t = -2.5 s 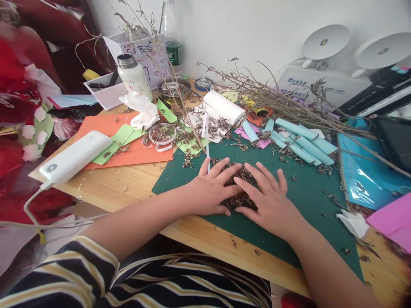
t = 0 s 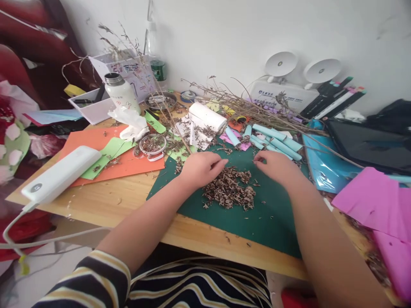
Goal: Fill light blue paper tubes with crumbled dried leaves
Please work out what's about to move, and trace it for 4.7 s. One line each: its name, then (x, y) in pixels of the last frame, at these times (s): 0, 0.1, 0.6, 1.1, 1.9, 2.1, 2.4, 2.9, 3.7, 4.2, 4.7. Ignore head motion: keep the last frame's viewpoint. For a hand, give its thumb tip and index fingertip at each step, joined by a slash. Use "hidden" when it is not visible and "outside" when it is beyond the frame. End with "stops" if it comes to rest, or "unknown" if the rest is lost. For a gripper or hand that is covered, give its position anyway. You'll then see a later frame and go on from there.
left hand: (225, 160)/(215, 171) (217, 150)/(209, 165) (192, 136)/(188, 147) (175, 128)/(174, 138) (210, 177)/(218, 180) (230, 174)/(233, 177) (211, 139)/(210, 128) (205, 130)/(206, 131) (224, 156)/(225, 153) (206, 141)/(205, 139) (210, 146)/(207, 145)
right hand: (256, 164)/(253, 165) (245, 169)/(243, 171) (229, 155)/(231, 157) (233, 170)/(234, 176) (236, 168)/(236, 169) (246, 161)/(244, 165) (256, 155)/(252, 164) (255, 155)/(252, 164) (238, 164)/(239, 153) (246, 157)/(240, 154) (257, 156)/(252, 154)

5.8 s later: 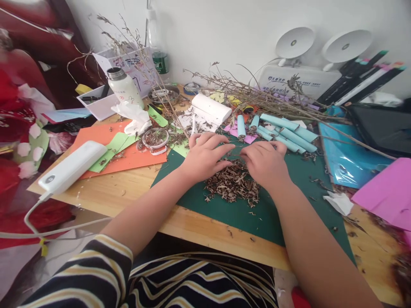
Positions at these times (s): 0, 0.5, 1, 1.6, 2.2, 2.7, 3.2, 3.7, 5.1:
thin dried twig: hidden hidden hidden hidden (172, 131) (205, 128) (216, 143) (234, 153) hidden
left hand: (230, 161)/(231, 149) (223, 152)/(229, 154) (240, 183)/(233, 180) (236, 197)/(237, 197) (240, 195)/(233, 194) (207, 136)/(197, 122) (214, 144)/(213, 144) (180, 124)/(178, 126) (231, 168)/(235, 166)
right hand: (247, 154)/(244, 157) (254, 151)/(252, 154) (263, 144)/(265, 145) (176, 144)/(180, 137) (180, 133)/(180, 134) (211, 129)/(211, 130) (222, 144)/(222, 146) (250, 146)/(249, 148) (245, 169)/(242, 173)

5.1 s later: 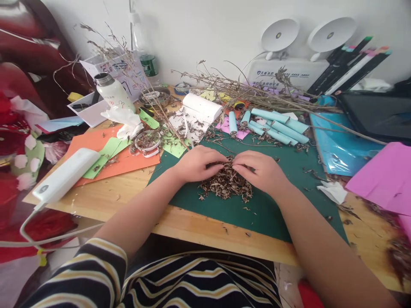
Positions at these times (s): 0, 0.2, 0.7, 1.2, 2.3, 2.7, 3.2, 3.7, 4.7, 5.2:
left hand: (221, 165)/(227, 163) (211, 152)/(216, 151) (209, 148)/(213, 148) (207, 149)/(212, 149) (219, 166)/(220, 167) (214, 161)/(213, 167) (210, 157)/(209, 163) (213, 155)/(206, 164) (210, 154)/(206, 161) (217, 162)/(219, 152)
right hand: (236, 165)/(234, 169) (246, 160)/(239, 166) (282, 146)/(274, 139) (261, 138)/(263, 140) (227, 169)/(228, 171) (337, 128)/(308, 131) (300, 148)/(297, 146) (277, 148)/(274, 148) (281, 144)/(280, 147) (228, 152)/(229, 154)

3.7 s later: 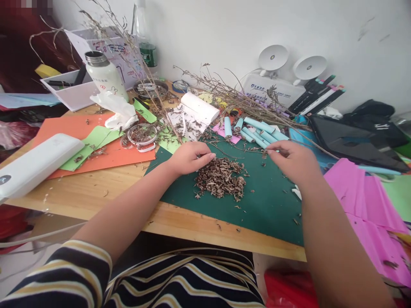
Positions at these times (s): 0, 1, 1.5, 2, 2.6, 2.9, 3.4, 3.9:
left hand: (215, 155)/(205, 163) (211, 154)/(205, 160) (217, 163)/(218, 153) (221, 162)/(221, 163) (217, 158)/(208, 166) (218, 163)/(212, 171) (218, 165)/(217, 170) (221, 169)/(224, 166)
right hand: (267, 155)/(264, 154) (267, 152)/(266, 154) (228, 154)/(227, 155) (227, 162)/(226, 162) (235, 160)/(241, 172) (229, 164)/(228, 165) (228, 165)/(226, 168) (231, 163)/(232, 172)

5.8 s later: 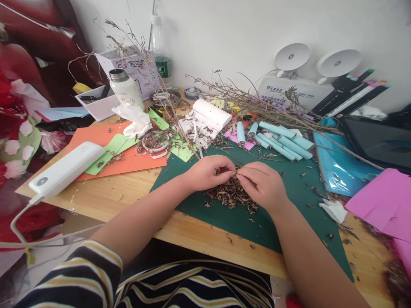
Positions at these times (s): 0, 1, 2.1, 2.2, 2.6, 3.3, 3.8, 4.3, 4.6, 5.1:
sprig of dried leaves: (291, 95) (291, 95) (291, 95) (291, 95) (291, 95) hidden hidden hidden (282, 96) (288, 99)
left hand: (233, 173)/(232, 176) (233, 174)/(231, 177) (233, 173)/(227, 178) (231, 174)/(230, 176) (233, 172)/(218, 175) (225, 162)/(221, 162) (225, 161)/(221, 163) (226, 163)/(222, 164) (225, 161)/(221, 163) (222, 158)/(219, 160)
right hand: (240, 176)/(235, 177) (238, 175)/(236, 178) (240, 176)/(248, 187) (239, 175)/(244, 183) (250, 170)/(262, 182) (273, 101)/(274, 104) (270, 101)/(271, 103) (263, 92)/(261, 92) (275, 94)/(273, 97) (287, 98)/(285, 101)

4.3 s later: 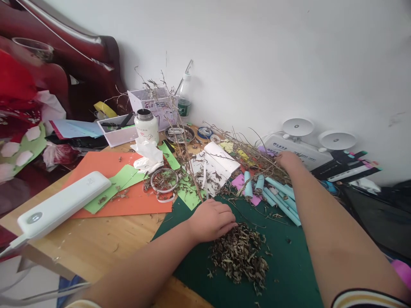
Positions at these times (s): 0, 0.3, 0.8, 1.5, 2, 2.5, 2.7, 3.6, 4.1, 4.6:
sprig of dried leaves: hidden (291, 158) (298, 168) (297, 163) (285, 158) (284, 158) (288, 157) (285, 154) (288, 156) outside
left hand: (237, 226)/(231, 223) (236, 224)/(231, 222) (234, 220)/(229, 219) (236, 228)/(230, 224) (236, 228)/(231, 225) (237, 227)/(232, 225) (238, 225)/(232, 225) (259, 204)/(252, 201) (254, 164)/(259, 165) (286, 162)/(282, 155)
right hand: (272, 149)/(271, 148) (284, 154)/(281, 154) (296, 164)/(294, 165) (291, 162)/(290, 162) (283, 165)/(281, 167) (276, 160)/(277, 166) (281, 157)/(277, 160) (274, 155)/(281, 161) (276, 154)/(275, 160) (346, 173)/(339, 182)

